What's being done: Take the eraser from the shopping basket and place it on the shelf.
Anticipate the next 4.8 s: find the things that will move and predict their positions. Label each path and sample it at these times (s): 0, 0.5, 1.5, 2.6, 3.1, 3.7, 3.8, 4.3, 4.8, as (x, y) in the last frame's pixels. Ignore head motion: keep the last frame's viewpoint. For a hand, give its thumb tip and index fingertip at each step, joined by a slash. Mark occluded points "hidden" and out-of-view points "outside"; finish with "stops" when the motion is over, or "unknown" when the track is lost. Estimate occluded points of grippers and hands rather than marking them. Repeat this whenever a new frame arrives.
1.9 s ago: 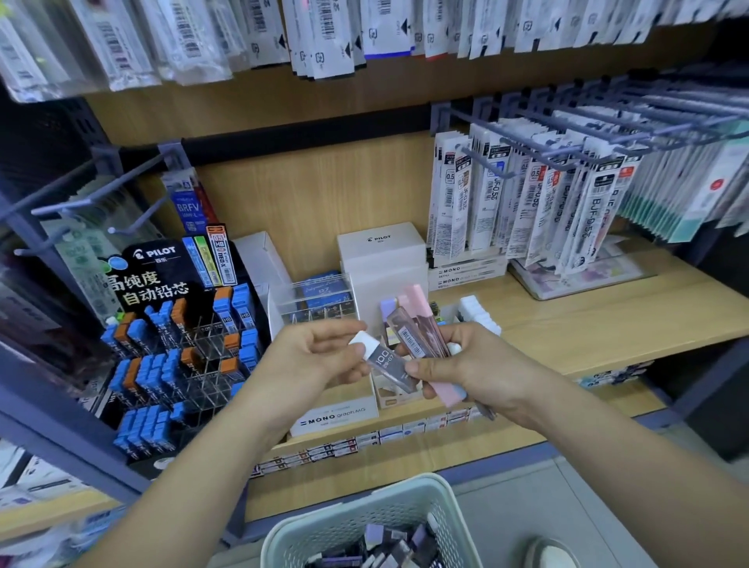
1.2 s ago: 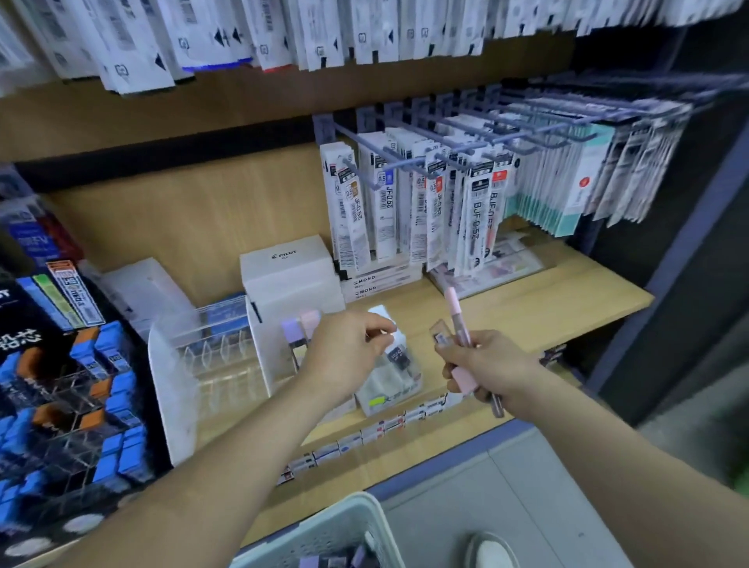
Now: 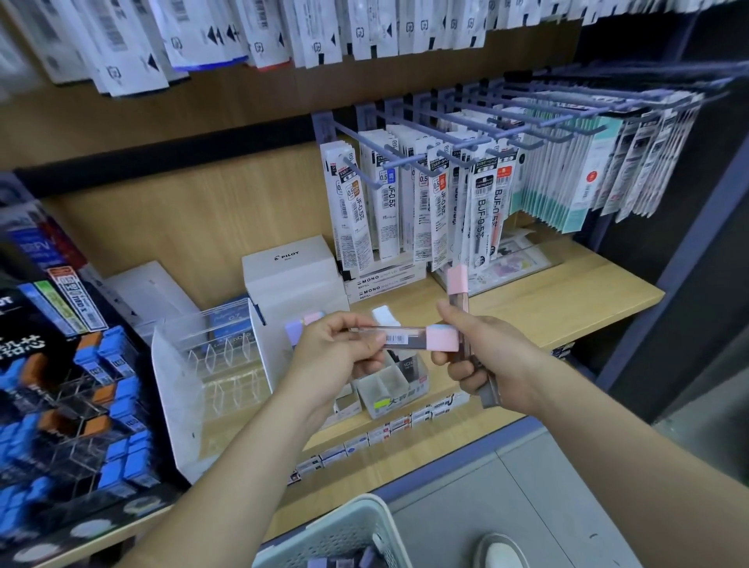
translucent case with pink cap: (407, 338) (395, 355) (316, 339) (318, 354) hidden hidden hidden hidden hidden
translucent case with pink cap: (459, 305) (419, 303) (378, 318) (345, 338) (306, 339) (319, 342) (321, 341) (322, 345) (323, 356)
dark case with white cap: (487, 386) (454, 395) (427, 391) (422, 398) (411, 379) (382, 385) (382, 385) (383, 374) (374, 362)
left hand: (383, 338)/(378, 328) (409, 367)/(406, 355) (315, 328)/(319, 316) (311, 322)/(319, 313) (293, 320)/(296, 317) (315, 333)/(316, 321) (311, 329)/(314, 320) (321, 329)/(316, 322) (328, 319)/(329, 331)
right hand: (433, 303)/(429, 340) (396, 339)/(404, 346) (369, 320)/(357, 332) (361, 328)/(353, 356) (404, 363)/(393, 338) (367, 384)/(358, 353) (362, 381)/(358, 356) (364, 349)/(357, 363) (357, 362)/(357, 341)

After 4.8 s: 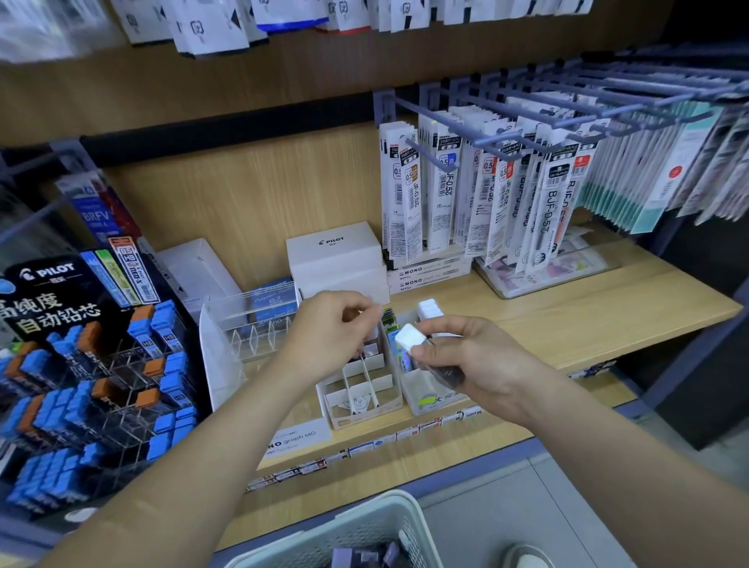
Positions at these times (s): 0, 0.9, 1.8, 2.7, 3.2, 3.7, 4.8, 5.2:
dark case with white cap: (428, 357) (454, 352) (460, 367) hidden hidden hidden hidden hidden
dark case with white cap: hidden hidden hidden hidden hidden hidden (279, 550) (323, 464)
translucent case with pink cap: hidden hidden hidden hidden hidden hidden (337, 563) (374, 449)
left hand: (378, 309)/(378, 322) (455, 326)/(451, 323) (379, 373)/(384, 386) outside outside outside (272, 516)/(268, 509) (304, 437)/(303, 425)
right hand: (409, 356)/(409, 334) (480, 360)/(467, 353) (490, 364)/(472, 372) outside outside (337, 556)/outside outside/(290, 556) (317, 489)/(329, 458)

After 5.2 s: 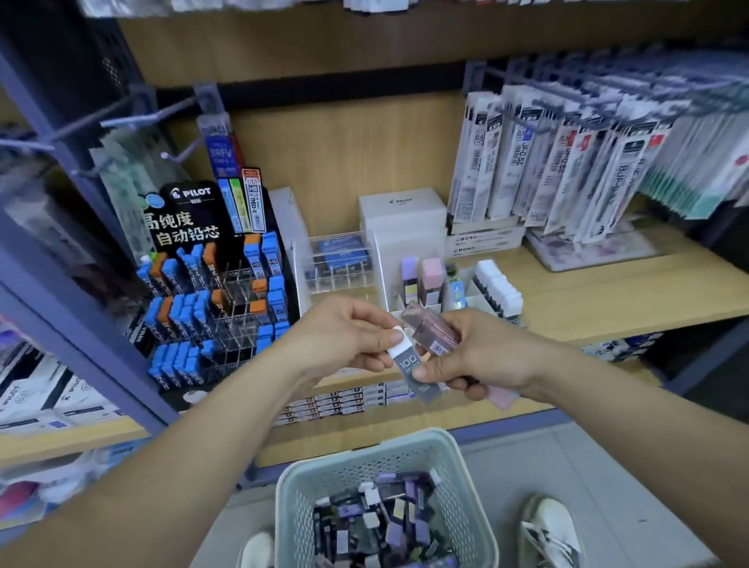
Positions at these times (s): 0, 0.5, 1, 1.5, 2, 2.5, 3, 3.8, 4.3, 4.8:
dark case with white cap: (412, 364) (477, 302) (517, 312) (518, 319) (546, 305) hidden hidden hidden hidden hidden
translucent case with pink cap: (459, 354) (609, 241) (610, 256) (592, 254) (563, 268) (521, 265) (448, 241) (435, 274) (440, 283) (441, 289)
translucent case with pink cap: hidden hidden hidden (622, 256) (596, 228) (565, 225) (559, 236) (536, 244) (524, 260) (503, 268)
dark case with white cap: hidden hidden hidden hidden hidden hidden hidden hidden (503, 242) (524, 258)
left hand: (400, 341)/(397, 333) (459, 282)/(464, 272) (520, 293)/(520, 284) (525, 305)/(522, 293) (559, 279)/(558, 251) (514, 263)/(520, 283) (426, 205)/(433, 201) (430, 258)/(434, 252) (442, 271)/(440, 268) (442, 269)/(437, 268)
right hand: (410, 379)/(420, 358) (586, 224)/(589, 214) (595, 228)/(594, 239) (581, 246)/(585, 249) (555, 246)/(564, 256) (519, 240)/(519, 242) (534, 209)/(515, 229) (522, 231)/(522, 242) (510, 254)/(510, 259) (493, 260)/(493, 267)

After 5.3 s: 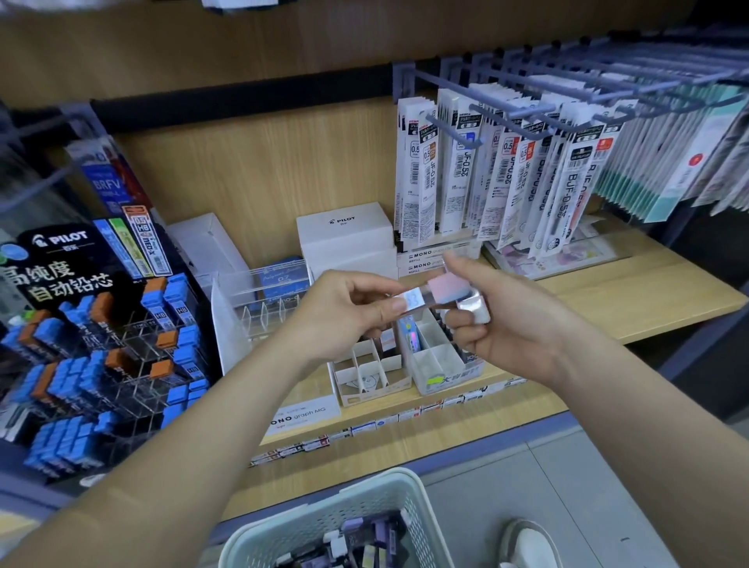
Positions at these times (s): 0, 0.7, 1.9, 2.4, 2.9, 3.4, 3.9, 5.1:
translucent case with pink cap: (419, 296) (369, 310) (385, 333) hidden hidden hidden hidden hidden
dark case with white cap: (472, 305) (471, 286) (427, 311) (412, 302) (414, 268) (414, 290) (418, 309) (431, 295)
left hand: (404, 305)/(412, 293) (359, 288)/(362, 276) (397, 282)/(403, 283) (419, 293)/(433, 302) (420, 260)/(419, 244) (424, 273)/(433, 262) (429, 284)/(423, 282) outside
right hand: (433, 262)/(427, 278) (448, 282)/(435, 283) (430, 311)/(433, 294) (439, 273)/(431, 284) (484, 290)/(476, 288) (470, 323)/(468, 323) (469, 327)/(469, 324) (395, 563)/(392, 566)

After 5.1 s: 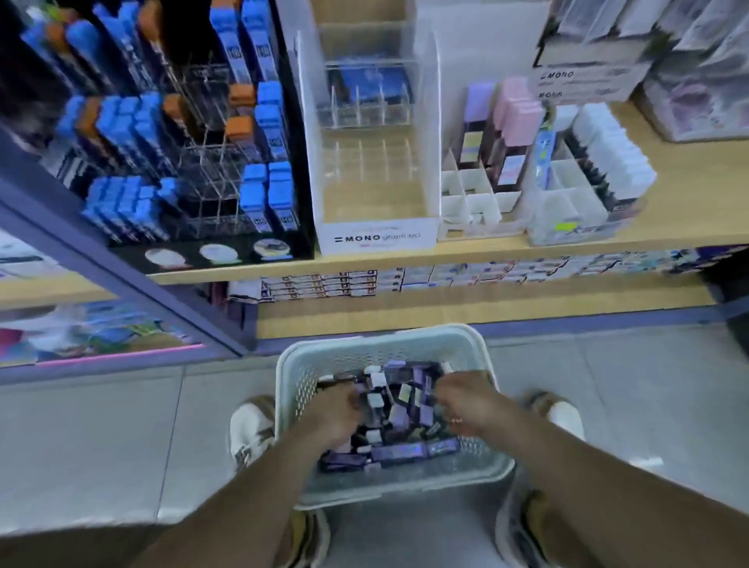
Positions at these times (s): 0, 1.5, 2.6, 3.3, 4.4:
dark case with white cap: hidden hidden (438, 265) (403, 24) (681, 164)
slim purple labelled case: hidden (359, 406) (372, 291) (398, 110) outside
purple-capped case with yellow label: hidden (402, 409) (525, 319) (528, 175) outside
bunch of purple-capped cases: hidden (406, 375) (511, 205) (523, 49) outside
left hand: (359, 405)/(360, 398) (366, 400)/(360, 397) (407, 219)/(414, 236) (390, 10)/(411, 3) (658, 138)/(663, 117)
right hand: (442, 401)/(442, 402) (392, 391)/(388, 393) (444, 221)/(429, 239) (451, 84)/(430, 95) outside

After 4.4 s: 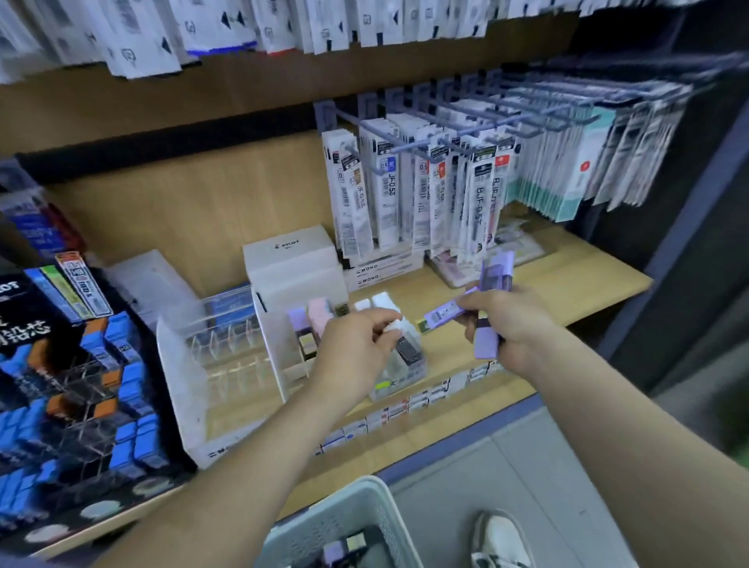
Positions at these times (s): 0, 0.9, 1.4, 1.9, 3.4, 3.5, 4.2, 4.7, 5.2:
slim purple labelled case: (448, 310) (414, 300) (285, 290) (279, 327) (360, 346) stops
purple-capped case with yellow label: (485, 326) (466, 315) (433, 311) (382, 305) (400, 293) (396, 297) (348, 286) (348, 310) (273, 304)
bunch of purple-capped cases: (499, 281) (485, 269) (446, 307) (405, 291) (451, 276) (451, 276) (411, 311) (390, 308) (410, 289)
left hand: (397, 326)/(399, 310) (365, 302)/(382, 308) (252, 281)/(260, 270) (270, 309)/(272, 299) (358, 321)/(352, 317) (353, 315)/(354, 307) (353, 287)/(345, 238) (332, 267)/(331, 278) (257, 274)/(263, 268)
right hand: (457, 302)/(468, 300) (432, 287)/(438, 288) (406, 272)/(415, 295) (368, 287)/(360, 297) (408, 298)/(415, 291) (407, 298)/(415, 286) (378, 284)/(378, 312) (368, 341)/(372, 333) (388, 289)/(390, 291)

